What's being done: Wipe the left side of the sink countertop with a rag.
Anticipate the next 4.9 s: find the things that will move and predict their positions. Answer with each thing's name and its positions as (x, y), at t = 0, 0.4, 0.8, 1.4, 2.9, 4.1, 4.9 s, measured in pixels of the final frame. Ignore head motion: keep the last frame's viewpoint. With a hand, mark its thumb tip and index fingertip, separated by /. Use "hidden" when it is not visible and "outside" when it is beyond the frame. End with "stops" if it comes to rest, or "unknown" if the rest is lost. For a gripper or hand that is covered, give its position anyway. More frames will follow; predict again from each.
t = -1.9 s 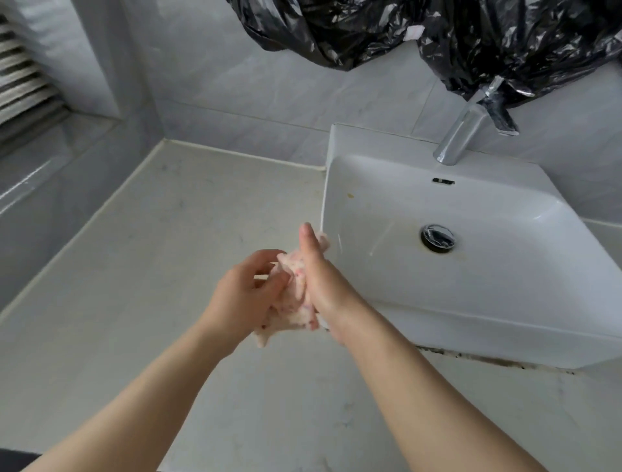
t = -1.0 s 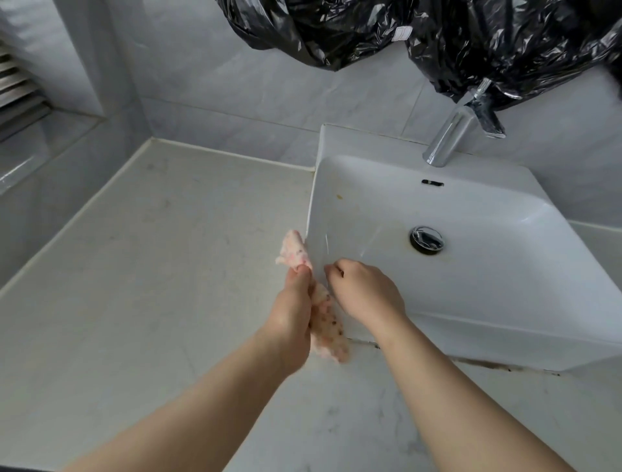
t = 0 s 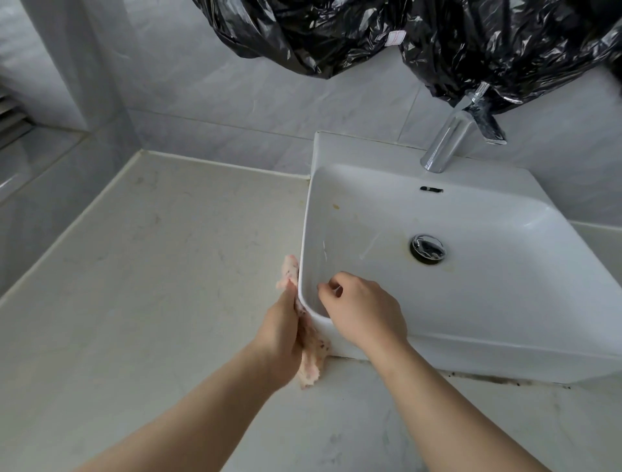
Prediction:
pink dotted rag: (307, 331) (291, 235) (295, 240) (294, 235) (303, 193) (313, 143) (310, 133)
left hand: (297, 276)/(331, 286) (300, 241)/(309, 240) (298, 219)/(308, 213) (299, 230)/(308, 216) (309, 191)/(317, 179) (322, 144)/(327, 152) (317, 133)/(322, 141)
right hand: (326, 279)/(331, 291) (324, 281)/(329, 290) (331, 275)/(336, 250) (325, 265)/(332, 244) (326, 249)/(329, 232) (348, 192)/(346, 153) (338, 194)/(346, 151)

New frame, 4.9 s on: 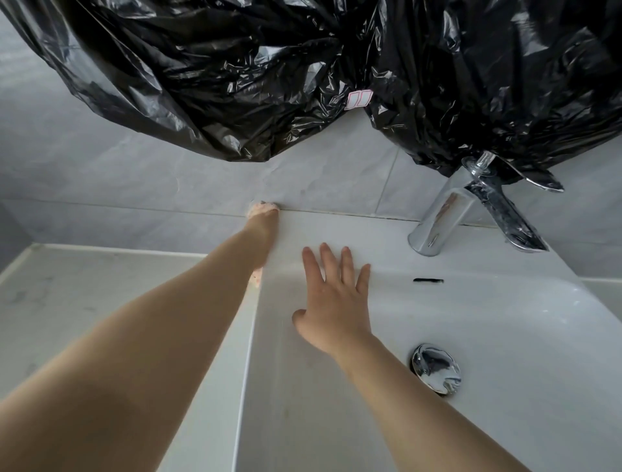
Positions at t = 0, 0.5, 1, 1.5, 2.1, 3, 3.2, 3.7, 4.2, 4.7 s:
pink dotted rag: (261, 210) (257, 237) (256, 227) (250, 250) (244, 311) (260, 251) (238, 340) (235, 374) (262, 317) (442, 324)
left hand: (270, 210)/(279, 217) (281, 239)/(293, 250) (260, 242)/(286, 242) (255, 257)/(276, 254) (266, 324)/(276, 298) (274, 267)/(283, 279) (259, 336)/(269, 356) (262, 390)/(278, 399) (280, 346)/(283, 328) (447, 290)/(449, 302)
right hand: (302, 302)/(308, 241) (299, 304)/(309, 240) (297, 304)/(308, 239) (297, 306)/(308, 240) (295, 307)/(309, 242) (298, 307)/(309, 244) (297, 307)/(310, 245) (297, 306)/(310, 245) (330, 333)/(325, 294) (541, 292)/(518, 286)

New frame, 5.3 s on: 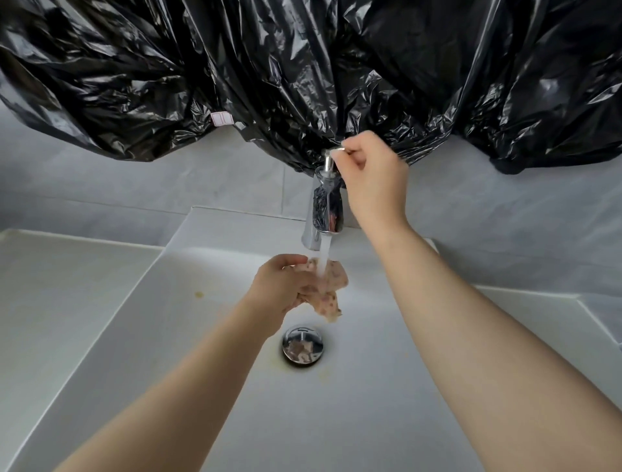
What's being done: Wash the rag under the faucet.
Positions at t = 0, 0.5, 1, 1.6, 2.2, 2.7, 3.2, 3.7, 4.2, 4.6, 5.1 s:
pink dotted rag: (324, 285) (308, 337) (301, 329) (318, 332) (326, 324) (292, 306) (298, 344) (318, 323) (325, 308) (308, 350) (324, 320)
left hand: (313, 280)/(310, 263) (303, 291)/(310, 303) (308, 287)/(315, 305) (311, 350)/(300, 344) (304, 306)/(299, 313) (314, 304)/(322, 317) (306, 303)/(318, 316) (319, 322)/(330, 294) (321, 303)/(313, 278) unknown
right hand: (339, 148)/(341, 147) (314, 299)/(306, 298) (322, 291)/(319, 305) (353, 277)/(359, 307) (378, 282)/(362, 290) (298, 297)/(296, 310) (301, 296)/(290, 313) (321, 280)/(323, 302) (333, 289)/(321, 293) (312, 290)/(308, 310) (319, 283)/(324, 290)

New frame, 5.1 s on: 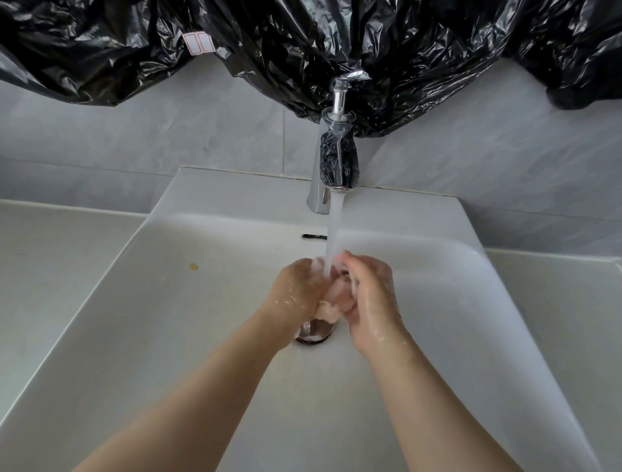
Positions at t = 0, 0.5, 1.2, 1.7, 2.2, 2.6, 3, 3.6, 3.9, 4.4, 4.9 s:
pink dotted rag: (334, 294) (325, 289) (308, 294) (306, 313) (331, 325) (315, 323) (298, 276) (312, 311) (317, 301) (232, 247) (178, 314)
left hand: (330, 263)/(336, 273) (310, 303)/(308, 292) (301, 234)/(318, 248) (313, 263)/(326, 284) (317, 273)/(329, 292) (328, 285)/(334, 298) (299, 267)/(312, 273) (307, 268)/(308, 288) (318, 269)/(324, 286) (226, 255)/(217, 249) (194, 317)/(201, 285)
right hand: (329, 252)/(334, 259) (362, 247)/(356, 259) (310, 277)/(317, 293) (292, 268)/(300, 293) (320, 255)/(307, 288) (326, 258)/(312, 301) (289, 270)/(295, 269) (307, 272)/(303, 289) (325, 256)/(325, 266) (291, 286)/(295, 270) (297, 300)/(300, 285)

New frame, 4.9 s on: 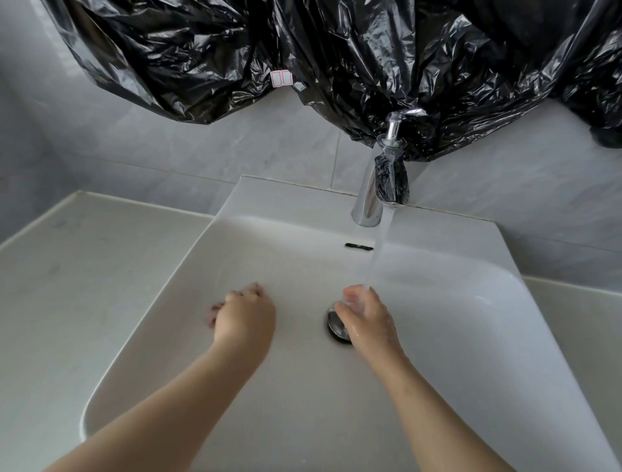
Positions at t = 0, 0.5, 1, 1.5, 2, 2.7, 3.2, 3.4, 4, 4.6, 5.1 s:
pink dotted rag: (233, 302) (350, 317) (355, 314) (372, 300) (355, 297) (365, 298) (357, 278) (361, 269) (371, 278) (382, 288) (361, 290)
chrome faucet lever: (408, 113) (408, 113) (408, 113) (408, 113) (408, 113) (408, 113) (402, 145) stops
left hand: (247, 305)/(253, 279) (362, 280)/(353, 288) (358, 284)/(374, 296) (369, 303)/(377, 278) (353, 275)/(353, 256) (358, 259)/(383, 282) (356, 268)/(349, 259) (353, 268)/(353, 245) (356, 288)/(376, 300) (362, 256)/(376, 280) (370, 301)/(371, 293)
right hand: (338, 301)/(342, 288) (356, 276)/(347, 281) (357, 273)/(357, 290) (373, 274)/(376, 272) (355, 273)/(361, 274) (409, 224)/(404, 210) (407, 189)/(412, 157) (382, 259)/(382, 242) (351, 274)/(354, 298) (405, 261)/(390, 278) (368, 292)/(354, 259)

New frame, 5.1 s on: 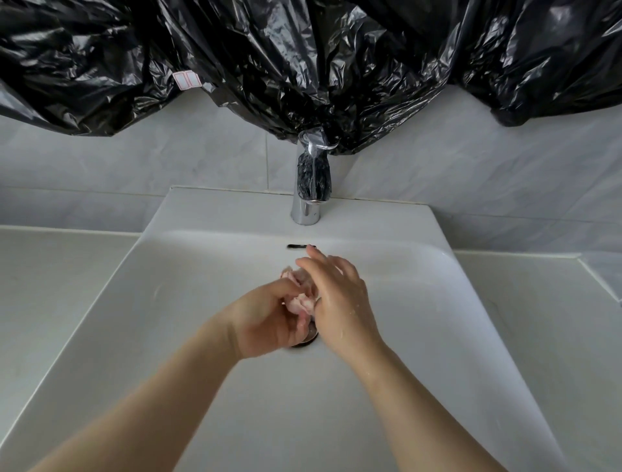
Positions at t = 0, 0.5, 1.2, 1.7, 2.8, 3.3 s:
pink dotted rag: (300, 292) (308, 304) (317, 319) (315, 319) (314, 294) (330, 310)
left hand: (310, 302)/(309, 294) (294, 304)/(295, 311) (280, 341)/(309, 307) (295, 313)/(296, 315) (313, 283)/(314, 248) (312, 278)/(314, 248)
right hand: (308, 292)/(292, 261) (322, 332)/(320, 300) (303, 337)/(308, 326) (310, 323)/(317, 329) (324, 269)/(330, 287) (339, 280)/(362, 240)

